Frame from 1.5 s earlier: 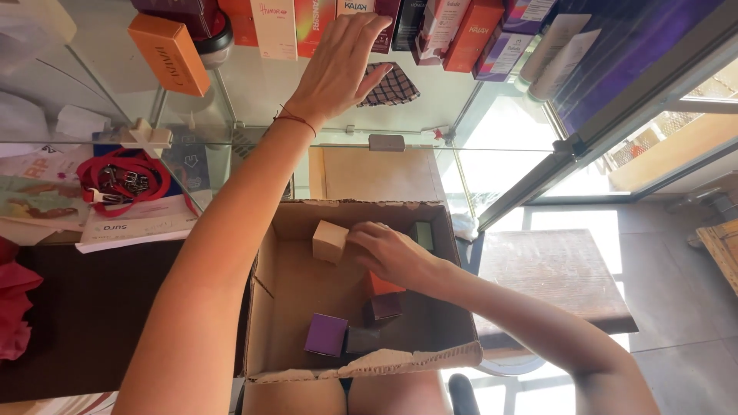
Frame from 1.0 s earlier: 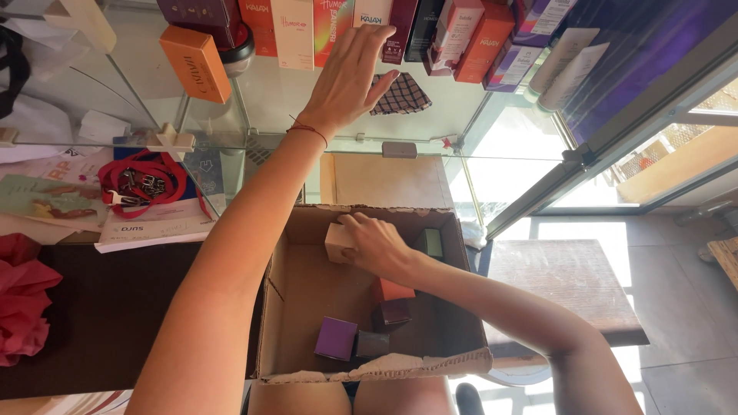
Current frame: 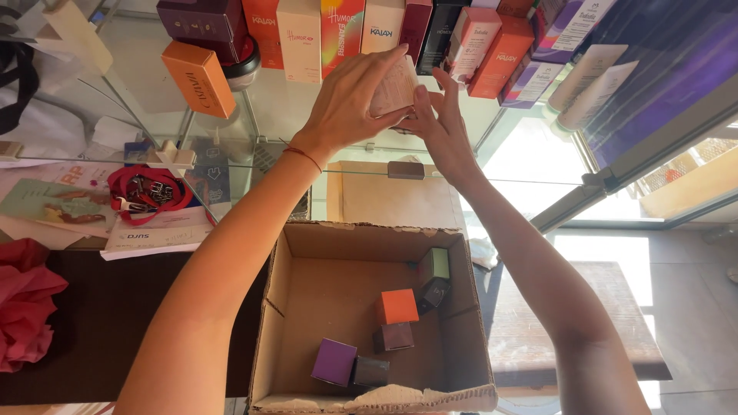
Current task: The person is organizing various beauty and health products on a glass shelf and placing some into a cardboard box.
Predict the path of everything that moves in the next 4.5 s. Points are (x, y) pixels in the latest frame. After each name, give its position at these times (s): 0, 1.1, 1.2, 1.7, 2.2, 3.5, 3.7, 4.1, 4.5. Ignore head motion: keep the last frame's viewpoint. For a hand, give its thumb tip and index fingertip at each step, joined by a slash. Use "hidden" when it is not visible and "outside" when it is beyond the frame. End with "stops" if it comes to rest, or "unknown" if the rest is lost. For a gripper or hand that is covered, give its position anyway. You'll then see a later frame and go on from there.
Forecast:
cream Humor perfume carton: (394, 88) (385, 92) (386, 89) (387, 87) (387, 86) (361, 52) (335, 39) (299, 38) (295, 63)
clear pink perfume bottle: hidden hidden hidden hidden hidden (419, 92) (412, 104) (402, 111) (404, 107)
left hand: (411, 106)/(405, 48) (400, 116)/(395, 63) (397, 112)/(394, 58) (395, 103)/(392, 75) (397, 105)/(397, 64) (364, 63)/(351, 24) (339, 54)/(326, 17) (331, 40)/(309, 13) (413, 134)/(407, 62)
right hand: (420, 87)/(432, 71) (401, 102)/(398, 71) (405, 98)/(402, 72) (430, 92)/(400, 80) (396, 90)/(404, 102) (461, 63)/(446, 58) (442, 71)/(428, 69) (423, 80)/(410, 77) (417, 122)/(413, 94)

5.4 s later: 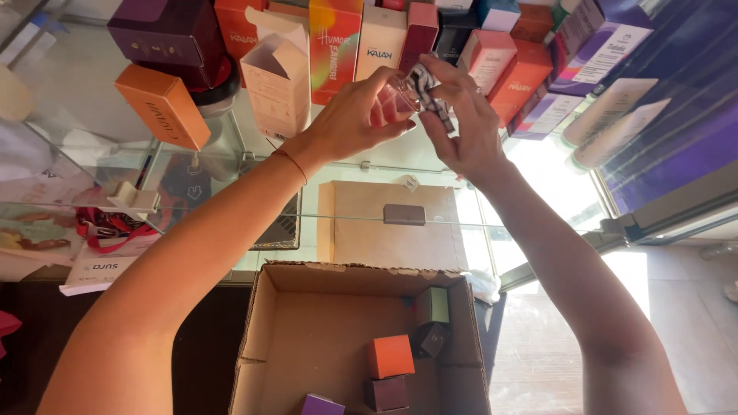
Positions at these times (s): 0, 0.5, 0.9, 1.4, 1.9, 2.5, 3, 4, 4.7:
clear pink perfume bottle: (398, 99) (399, 100) (418, 99) (407, 82) (407, 82) (413, 88) (404, 99) (398, 99) (400, 76)
checkered cloth: (430, 95) (429, 93) (442, 97) (454, 96) (437, 111) (446, 109) (446, 110) (461, 104) (422, 100)
left hand: (414, 129)/(407, 88) (400, 119)/(404, 79) (407, 84)/(416, 78) (428, 113)/(400, 66) (424, 111)/(396, 72) (417, 93)/(431, 63) (418, 94)/(412, 69) (403, 65)/(415, 104) (391, 58)/(414, 73)
right hand: (423, 108)/(431, 97) (432, 102)/(429, 91) (449, 96)/(448, 95) (446, 91)/(462, 86) (443, 100)/(435, 87) (450, 98)/(442, 87) (447, 101)/(441, 88) (458, 88)/(447, 76) (402, 126)/(382, 111)

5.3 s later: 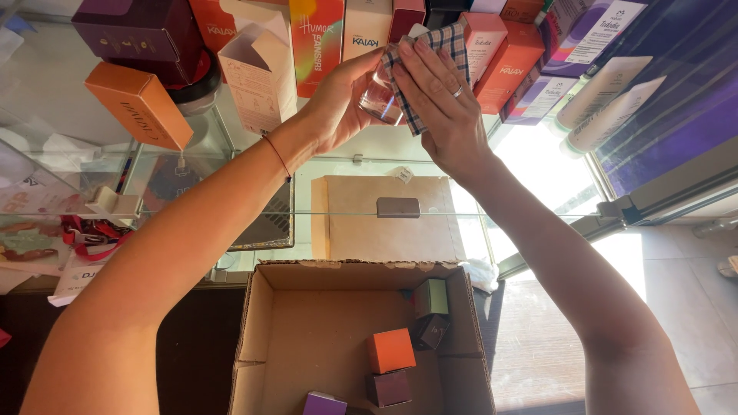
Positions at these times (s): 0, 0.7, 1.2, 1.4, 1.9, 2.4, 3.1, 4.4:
cream Humor perfume carton: (259, 83) (259, 83) (259, 83) (259, 83) (259, 83) (259, 83) (259, 83) (389, 76)
clear pink perfume bottle: (386, 90) (393, 103) (384, 53) (379, 64) (388, 69) (380, 69) (386, 75) (469, 75)
checkered cloth: (431, 71) (438, 71) (411, 104) (413, 94) (417, 90) (412, 89) (424, 118) (420, 133)
left hand: (381, 49)/(403, 59) (397, 72)/(404, 93) (386, 49)/(393, 46) (392, 54)/(392, 66) (381, 41)/(412, 80) (383, 48)/(393, 65) (386, 41)/(398, 41) (367, 118)/(382, 64)
right hand: (430, 91)/(392, 72) (422, 90)/(399, 65) (401, 134)/(366, 122) (388, 133)/(368, 102) (376, 120)/(365, 113) (374, 126)/(358, 124) (397, 170)/(404, 138) (437, 91)/(500, 54)

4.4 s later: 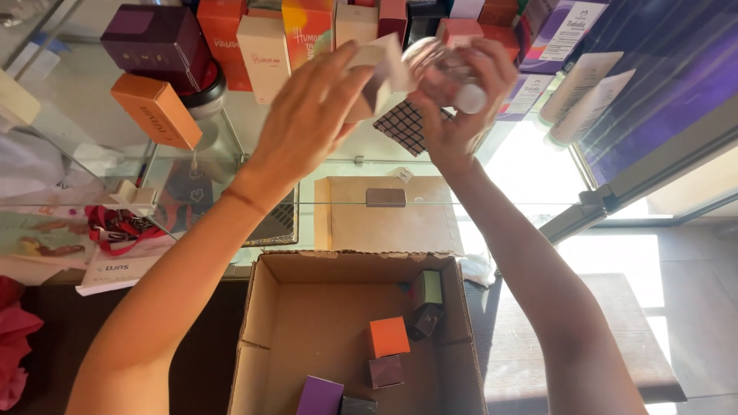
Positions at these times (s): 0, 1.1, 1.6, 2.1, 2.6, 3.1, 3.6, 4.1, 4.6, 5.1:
cream Humor perfume carton: (371, 78) (372, 95) (381, 89) (370, 86) (364, 89) (372, 79) (387, 87) (372, 85) (355, 51) (360, 55)
clear pink perfume bottle: (441, 74) (407, 84) hidden hidden hidden hidden hidden hidden hidden hidden
checkered cloth: (406, 124) (406, 124) (406, 124) (406, 124) (406, 124) (413, 158) (456, 83) (405, 93) (374, 109) (363, 127)
left hand: (357, 118)/(364, 68) (382, 126)/(390, 60) (386, 122)/(390, 52) (390, 116)/(370, 58) (386, 109)/(375, 45) (390, 114)/(358, 53) (399, 128)/(377, 91) (391, 107)/(379, 75) (334, 50)/(361, 36) (328, 32)/(388, 41)
right hand: (412, 89)/(467, 54) (411, 96)/(442, 49) (397, 83)/(415, 60) (392, 95)/(379, 78) (376, 107)/(370, 66) (396, 202)/(404, 136) (472, 102)/(424, 51) (394, 97)/(380, 80) (363, 134)/(343, 116) (350, 154)/(342, 154)

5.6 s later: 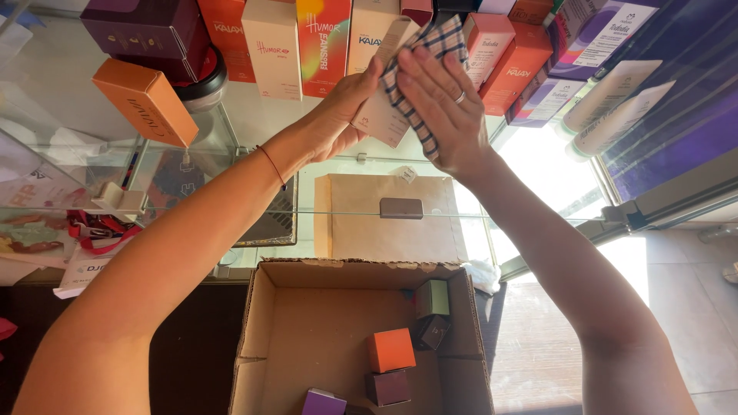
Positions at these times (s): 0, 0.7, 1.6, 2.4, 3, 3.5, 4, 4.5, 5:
cream Humor perfume carton: (386, 92) (396, 55) (414, 77) (412, 88) (377, 48) (406, 64) (420, 67) (378, 61) (373, 61)
checkered cloth: (429, 83) (392, 120) (469, 79) (419, 130) (384, 153) (383, 160) stops
left hand: (377, 62)/(408, 85) (359, 33)/(416, 54) (420, 124)/(408, 69) (429, 128)/(414, 51) (408, 82)/(356, 4) (417, 117)/(386, 44) (406, 133)/(400, 59) (343, 42)/(342, 22) (330, 63)/(338, 40)
right hand: (413, 108)/(399, 77) (380, 141)/(369, 128) (473, 82)/(481, 34) (443, 64)/(403, 85) (397, 109)/(378, 109) (407, 86)/(442, 39) (437, 76)/(443, 29) (379, 85)/(389, 34) (370, 61)/(398, 5)

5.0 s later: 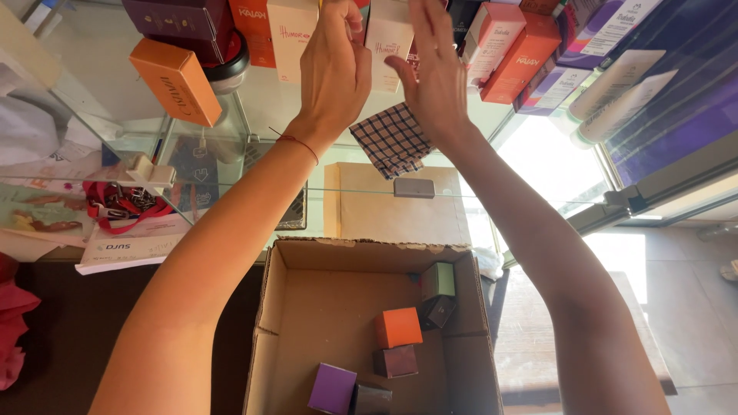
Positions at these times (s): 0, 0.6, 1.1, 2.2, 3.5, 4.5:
small purple carton: (332, 388) (332, 388) (334, 379) (383, 232) (400, 94) (396, 92)
left hand: (348, 48)/(358, 26) (356, 58)/(362, 56) (345, 70)/(356, 52) (362, 64)/(362, 57) (419, 119)/(419, 59) (414, 119)/(412, 59)
right hand: (385, 48)/outside (364, 408)/(323, 371) (345, 401)/(314, 387) (391, 267)/(383, 195) (409, 89)/(405, 66) (416, 85)/(409, 59)

